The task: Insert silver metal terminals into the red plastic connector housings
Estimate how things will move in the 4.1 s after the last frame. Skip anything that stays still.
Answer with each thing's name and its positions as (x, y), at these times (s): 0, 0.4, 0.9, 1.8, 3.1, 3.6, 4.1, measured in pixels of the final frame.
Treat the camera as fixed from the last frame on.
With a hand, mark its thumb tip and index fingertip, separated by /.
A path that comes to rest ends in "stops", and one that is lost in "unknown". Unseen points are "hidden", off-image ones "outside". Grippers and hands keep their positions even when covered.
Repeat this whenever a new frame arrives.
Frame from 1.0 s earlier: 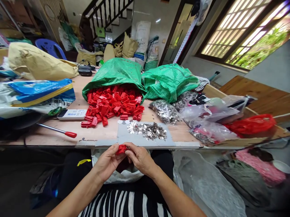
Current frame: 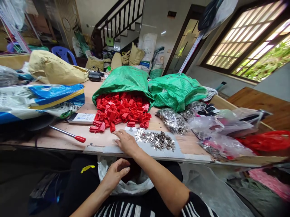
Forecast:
red plastic connector housing: (112, 128) (115, 130) (128, 161) (129, 161) (129, 161) (129, 154) hidden
left hand: (130, 168)/(131, 165) (122, 157)/(122, 155) (130, 161)/(127, 154) (130, 162)/(126, 156) (130, 160)/(126, 156) (130, 151)/(131, 149) (135, 146)/(139, 141)
right hand: (116, 140)/(113, 133) (118, 135)/(117, 133) (145, 151)/(143, 149) (149, 148)/(148, 146) (144, 145)/(143, 145) (144, 146)/(143, 144) (142, 145)/(141, 143)

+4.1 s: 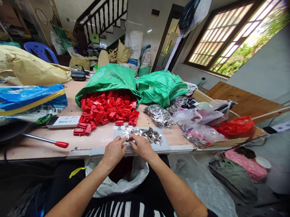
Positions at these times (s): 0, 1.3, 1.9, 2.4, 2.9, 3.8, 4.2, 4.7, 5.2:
silver metal terminal: hidden hidden hidden hidden hidden (125, 142) (123, 152) stops
left hand: (124, 144)/(128, 139) (125, 143)/(126, 144) (126, 144)/(128, 146) (125, 141)/(126, 146) (122, 142)/(124, 144) (116, 157)/(113, 149) (117, 158)/(115, 150) stops
right hand: (131, 142)/(129, 141) (133, 142)/(133, 142) (133, 144)/(135, 143) (131, 145)/(132, 145) (132, 144)/(133, 144) (127, 143)/(126, 144) (124, 153)/(123, 153) (123, 156)/(122, 158) (125, 152)/(123, 153)

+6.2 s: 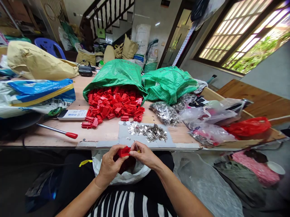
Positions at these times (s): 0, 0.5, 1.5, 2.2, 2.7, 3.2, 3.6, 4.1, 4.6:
red plastic connector housing: (124, 152) (118, 142) (118, 142) (118, 142) (117, 143) (118, 142) (118, 145) (122, 156) (122, 156)
small thin metal pick tool: (137, 146) hidden hidden hidden hidden hidden (130, 144) (133, 149) (133, 150)
left hand: (126, 155)/(125, 148) (117, 146)/(122, 138) (119, 145)/(123, 135) (118, 146)/(122, 136) (117, 146)/(122, 136) (119, 145)/(122, 135) (122, 149)/(121, 140) (125, 156)/(127, 149) (125, 159)/(125, 151)
right hand: (129, 152)/(132, 152) (129, 147)/(125, 143) (124, 147)/(120, 145) (124, 147)/(120, 146) (121, 146)/(117, 145) (127, 146)/(123, 143) (130, 147)/(128, 146) (126, 154)/(130, 152) (128, 153)/(131, 155)

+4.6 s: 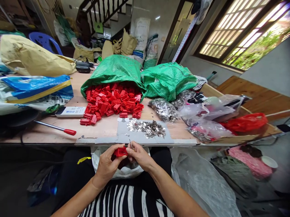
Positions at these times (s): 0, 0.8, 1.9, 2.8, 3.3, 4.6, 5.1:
red plastic connector housing: (121, 152) (120, 156) (115, 145) (118, 139) stops
left hand: (124, 155)/(124, 147) (124, 161)/(124, 151) (119, 149)/(117, 141) (118, 139)/(118, 130) (120, 140)/(120, 131) (121, 143)/(122, 135) (121, 143)/(123, 136)
right hand: (126, 148)/(130, 151) (126, 157)/(129, 152) (132, 128)/(131, 129) (125, 138)/(125, 140) (125, 147)/(123, 146) (128, 143)/(125, 143) (127, 143)/(124, 143)

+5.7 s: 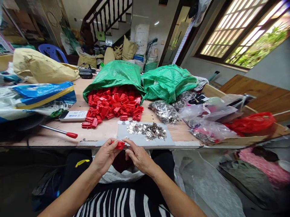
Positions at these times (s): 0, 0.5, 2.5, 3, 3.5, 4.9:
left hand: (118, 140)/(117, 142) (118, 144)/(118, 145) (122, 164)/(124, 163) (121, 162)/(123, 161) (121, 166)/(123, 165) (115, 147)/(115, 145)
right hand: (127, 150)/(122, 141) (125, 150)/(120, 148) unknown

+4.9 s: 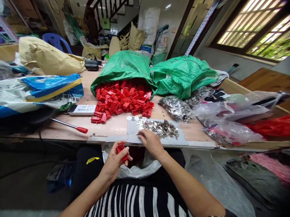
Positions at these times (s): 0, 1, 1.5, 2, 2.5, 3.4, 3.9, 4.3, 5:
red plastic connector housing: (122, 153) (129, 153) (130, 153) (130, 153) (131, 155) (133, 160) (132, 160) (130, 152) (132, 156)
left hand: (128, 146)/(126, 142) (133, 156)/(132, 145) (132, 157)/(130, 146) (133, 157)/(132, 146) (135, 159)/(135, 148) (134, 154)/(134, 159) (135, 155)/(136, 157) (133, 154)/(134, 147) (133, 159)/(135, 150)
right hand: (140, 135)/(139, 134) (138, 152)/(136, 152) (138, 150)/(135, 152) (137, 155)/(135, 154) (138, 160)/(136, 159) (141, 158)/(136, 159) (141, 158)/(136, 160) (142, 155)/(141, 156) (140, 155)/(139, 157)

